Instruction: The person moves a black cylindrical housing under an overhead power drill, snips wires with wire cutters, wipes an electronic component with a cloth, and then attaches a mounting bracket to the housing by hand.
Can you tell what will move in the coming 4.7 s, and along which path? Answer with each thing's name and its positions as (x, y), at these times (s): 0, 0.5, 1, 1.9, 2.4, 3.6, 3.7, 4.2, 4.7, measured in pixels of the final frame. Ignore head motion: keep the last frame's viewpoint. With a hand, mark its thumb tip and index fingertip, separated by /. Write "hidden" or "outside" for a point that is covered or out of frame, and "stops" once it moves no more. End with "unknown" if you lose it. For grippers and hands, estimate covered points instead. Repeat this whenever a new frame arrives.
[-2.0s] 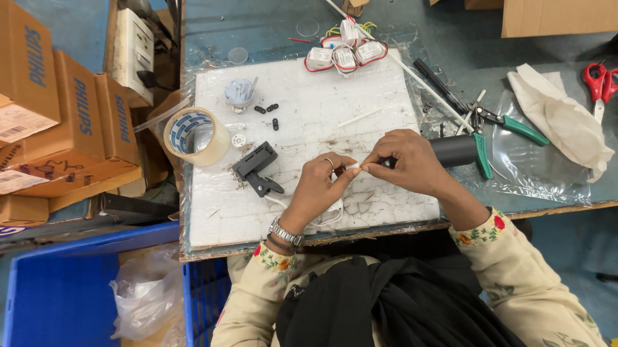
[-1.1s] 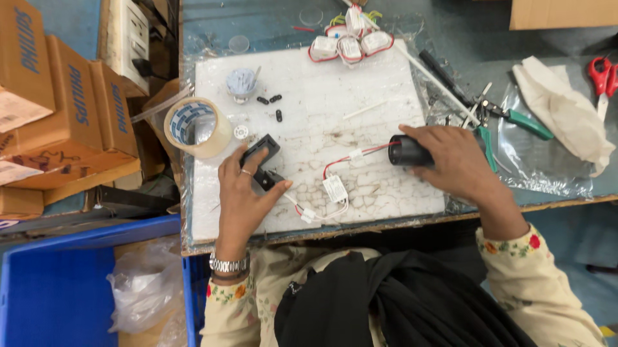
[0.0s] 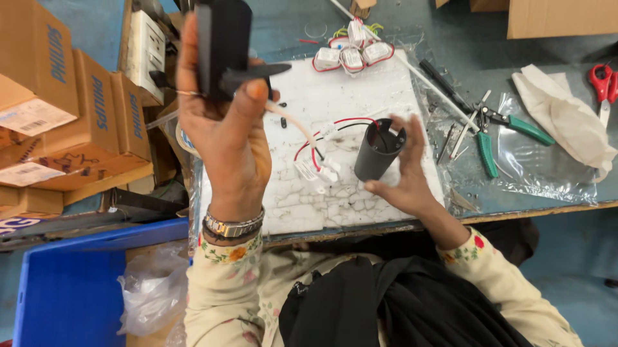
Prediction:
black mounting bracket with round cap: (225, 50) (456, 32) outside (232, 115) (336, 86) (350, 85) (352, 88) (356, 93) (346, 84)
white LED driver with wires: (307, 170) (391, 81) outside (451, 52) (421, 80) (403, 129) (405, 132) hidden hidden
left hand: (261, 89)/(200, 32) (293, 64)/outside (280, 2)/outside (310, 132)/(219, 108) (329, 98)/(314, 87) (336, 107)/(329, 86) (335, 109)/(330, 87) (341, 113)/(334, 91) (336, 106)/(330, 84)
right hand: (366, 186)/(414, 121) (335, 181)/(362, 92) (447, 22)/(426, 5) (426, 48)/(454, 18) (438, 85)/(426, 49) (388, 122)/(393, 113) (389, 124)/(390, 120) (390, 138)/(385, 131) (391, 156)/(380, 137)

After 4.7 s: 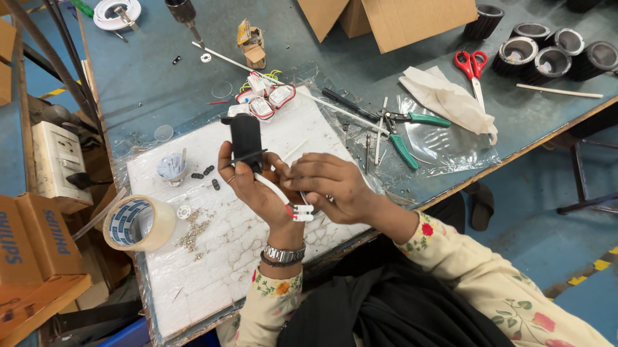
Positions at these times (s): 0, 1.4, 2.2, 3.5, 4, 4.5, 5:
black mounting bracket with round cap: (245, 139) (260, 143) (210, 148) (194, 165) (217, 158) (224, 174) (220, 178)
left hand: (239, 165)/(230, 143) (240, 166)/(242, 144) (248, 158)/(200, 154) (249, 181)/(192, 184) (264, 181)/(210, 177) (264, 199)/(209, 192) (263, 197)/(213, 200)
right hand: (303, 197)/(289, 181) (324, 207)/(313, 196) (323, 203)/(302, 185) (293, 213)/(285, 195) (299, 204)/(297, 199) (304, 205)/(288, 180) (310, 217)/(300, 210)

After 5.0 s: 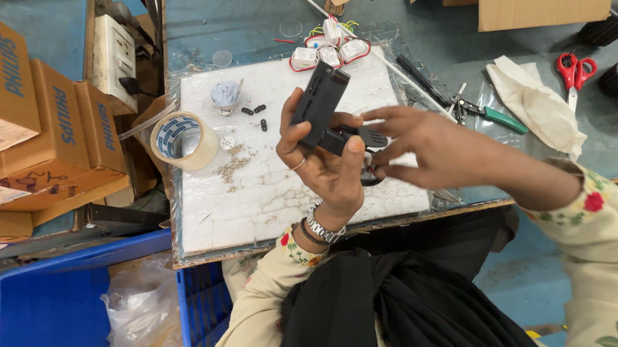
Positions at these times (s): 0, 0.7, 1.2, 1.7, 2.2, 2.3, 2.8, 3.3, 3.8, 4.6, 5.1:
black cylindrical housing: (371, 172) (371, 172) (373, 167) (386, 177) (365, 175) (365, 175) (365, 175) (365, 175) (363, 166) (353, 175) (352, 175)
black mounting bracket with round cap: (322, 105) (337, 107) (341, 114) (367, 101) (363, 101) (364, 107) (371, 124) (375, 119) (384, 95) (441, 126) (431, 136)
left hand: (356, 138)/(309, 126) (365, 143)/(322, 128) (359, 130)/(313, 113) (366, 119)/(349, 95) (367, 101)/(363, 88) (368, 106)/(363, 92) (375, 126)/(370, 106) (372, 110)/(368, 103) (373, 197)/(357, 142) (375, 191)/(350, 161) (368, 193)/(349, 173)
right hand: (383, 177)/(374, 167) (382, 174)/(377, 143) (380, 166)/(382, 152) (378, 159)/(382, 138) (369, 163)/(376, 145) (367, 161)/(372, 146) (362, 162)/(362, 149) (362, 162)/(371, 139) (389, 129)/(385, 119) (432, 151)/(437, 148) (418, 156)/(421, 160)

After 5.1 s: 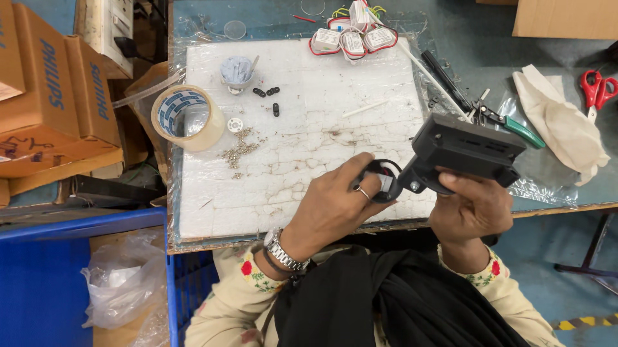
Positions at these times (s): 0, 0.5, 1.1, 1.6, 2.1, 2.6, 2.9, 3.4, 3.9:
black cylindrical housing: (375, 182) (367, 173) (362, 177) (371, 172) (393, 179) (378, 185) stops
black mounting bracket with round cap: (467, 152) (438, 157) (408, 144) (428, 165) (446, 196) (458, 196) (454, 193) (440, 196) (441, 195)
left hand: (389, 203)/(372, 180) (384, 197)/(365, 180) (393, 184)/(361, 158) (393, 182)/(403, 174) (405, 202)/(407, 154) (418, 208)/(413, 169) (418, 210)/(412, 169) (408, 209)/(411, 167) (416, 207)/(417, 168)
right hand: (449, 172)/(451, 175) (429, 173)/(422, 177) (412, 165)/(394, 162) (450, 216)/(461, 186) (433, 211)/(448, 170) (434, 197)/(458, 170) (432, 191)/(453, 168) (416, 201)/(437, 180) (418, 193)/(436, 172)

